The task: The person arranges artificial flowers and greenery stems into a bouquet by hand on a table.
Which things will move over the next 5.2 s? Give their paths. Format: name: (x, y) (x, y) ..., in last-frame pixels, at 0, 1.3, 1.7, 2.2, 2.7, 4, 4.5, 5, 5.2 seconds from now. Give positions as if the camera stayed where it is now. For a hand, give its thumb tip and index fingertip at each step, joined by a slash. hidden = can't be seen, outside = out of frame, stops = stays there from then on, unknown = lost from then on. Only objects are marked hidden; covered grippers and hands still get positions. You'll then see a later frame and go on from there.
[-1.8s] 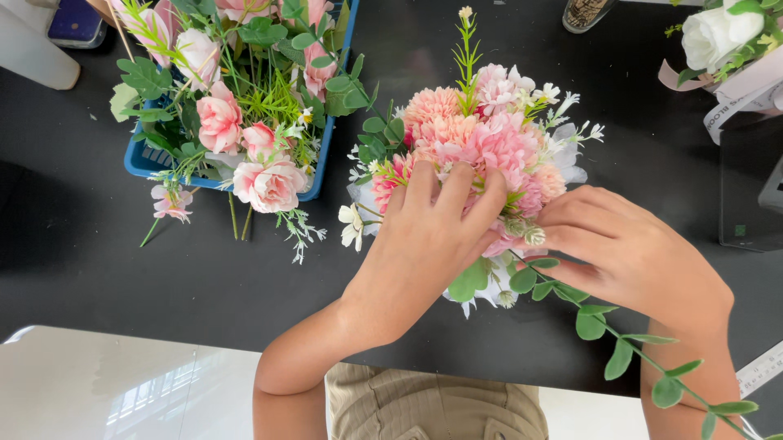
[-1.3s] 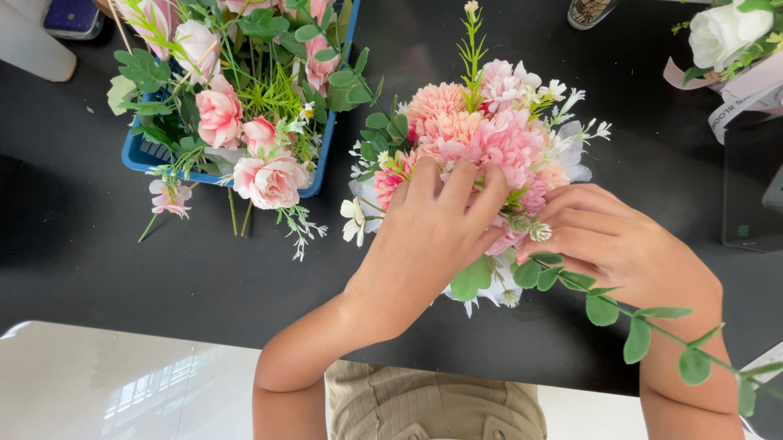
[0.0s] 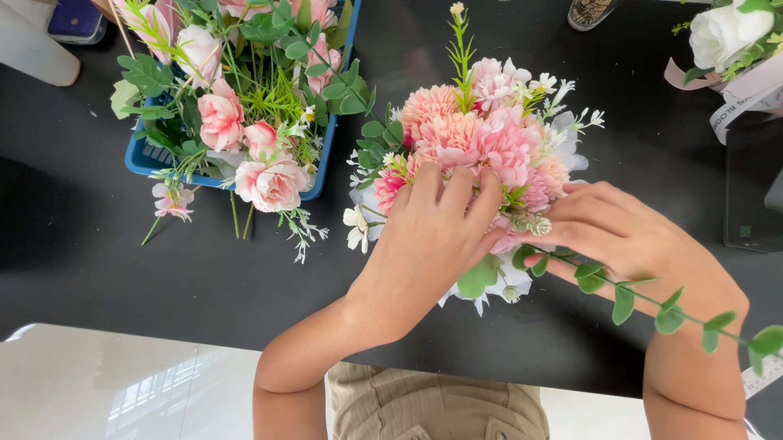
pink and peach bouquet with white tulle: (471, 165) (483, 167) (478, 167) (480, 169) (480, 168) (480, 167) (481, 171) stops
long green eucalyptus stem: (648, 301) (670, 321) (666, 314) (658, 307) (659, 305) (656, 332) (560, 330) (441, 330) (381, 324)
left hand: (501, 225)/(484, 175) (500, 217)/(518, 215) (502, 217)/(512, 181) (503, 210)/(515, 184) (505, 210)/(514, 186) (491, 266)/(523, 267) (433, 244)/(454, 232) (422, 263)/(413, 212) (374, 247)/(413, 199)
right hand: (537, 263)/(533, 240) (567, 252)/(550, 252) (564, 250)/(546, 250) (556, 237)/(555, 242) (582, 232)/(549, 238) (596, 267)/(578, 245) (563, 229)/(545, 205) (529, 235)/(528, 229) (516, 250)/(512, 241)

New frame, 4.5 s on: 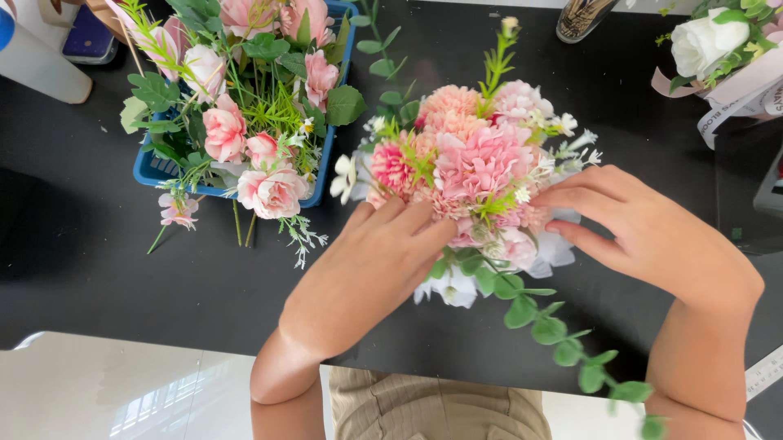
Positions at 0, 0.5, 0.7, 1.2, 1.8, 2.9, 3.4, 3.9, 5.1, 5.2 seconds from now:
pink and peach bouquet with white tulle: (471, 175) (476, 174) (475, 178) (475, 196) (476, 201) (471, 203) (472, 203) (471, 203) (462, 209) (462, 209)
long green eucalyptus stem: (553, 328) (439, 331) (380, 326) (259, 221) (268, 262) (243, 180) (246, 203) (256, 168) (294, 160) (294, 160)
left hand: (429, 246)/(448, 234) (419, 266)/(409, 215) (373, 250)/(409, 203) (385, 231)/(389, 208) (401, 236)/(401, 185) (383, 207)/(406, 171) (377, 220)/(385, 172) (440, 284)/(462, 246) (250, 247)/(248, 221) (250, 243)/(246, 216)
right hand: (554, 230)/(536, 208) (521, 236)/(520, 231) (509, 251)/(504, 242) (497, 280)/(487, 270) (514, 301)/(494, 289) (499, 267)/(488, 247) (496, 277)/(486, 252) (518, 316)/(490, 267) (540, 245)/(515, 203) (540, 243)/(516, 202)

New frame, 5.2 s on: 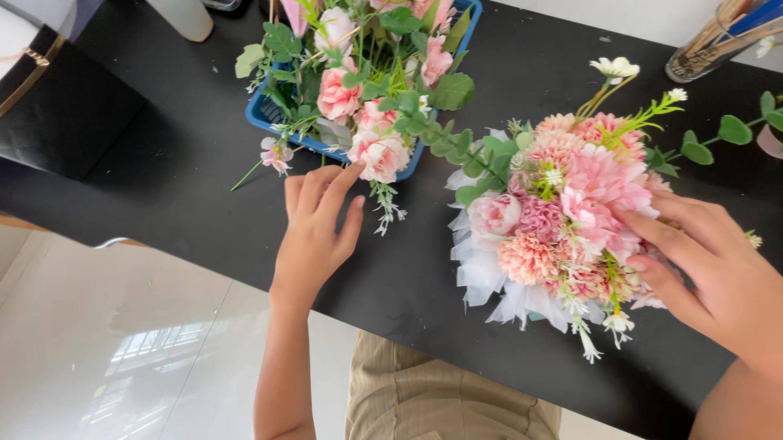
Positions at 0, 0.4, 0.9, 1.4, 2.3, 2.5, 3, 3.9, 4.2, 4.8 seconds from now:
pink lily on a wooden stick: (296, 12) (296, 12) (296, 12) (296, 12) (296, 12) outside outside outside outside outside
pale pink rose stem with white sprigs: (335, 33) (335, 33) (335, 33) (335, 33) (335, 33) (335, 33) (335, 33) (335, 33) (340, 44) outside
left hand: (356, 198)/(363, 170) (384, 199)/(365, 168) (366, 182)/(355, 146) (245, 155)/(252, 141) (273, 44)/(282, 38) (282, 31)/(294, 31) (296, 18)/(309, 13) (300, 31)/(296, 29) (319, 37)/(339, 22) (302, 11)/(312, 9)

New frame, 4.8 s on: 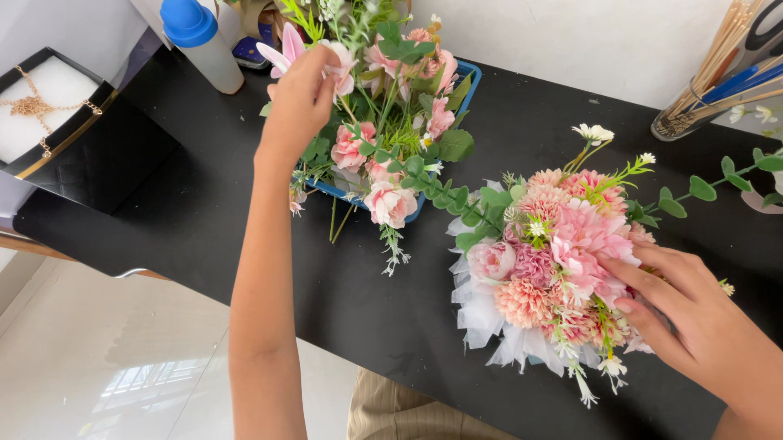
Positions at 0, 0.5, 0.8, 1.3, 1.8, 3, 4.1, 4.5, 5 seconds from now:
pale pink rose stem with white sprigs: (336, 68) (372, 71) (374, 105) (383, 132) (406, 135) (247, 214) outside outside outside
left hand: (327, 78)/(335, 77) (340, 65)/(345, 67) (350, 85)/(355, 83) (345, 135)/(365, 118) (344, 147)/(369, 131) (289, 258)/(330, 235) (595, 430)/outside (554, 361)/(573, 353) (525, 295)/(555, 291)
right hand: (631, 308)/(610, 264) (632, 306)/(611, 264) (631, 307)/(610, 264) (630, 305)/(610, 265) (631, 307)/(611, 266) (626, 310)/(611, 275) (737, 403)/(688, 412) outside outside/(736, 435)

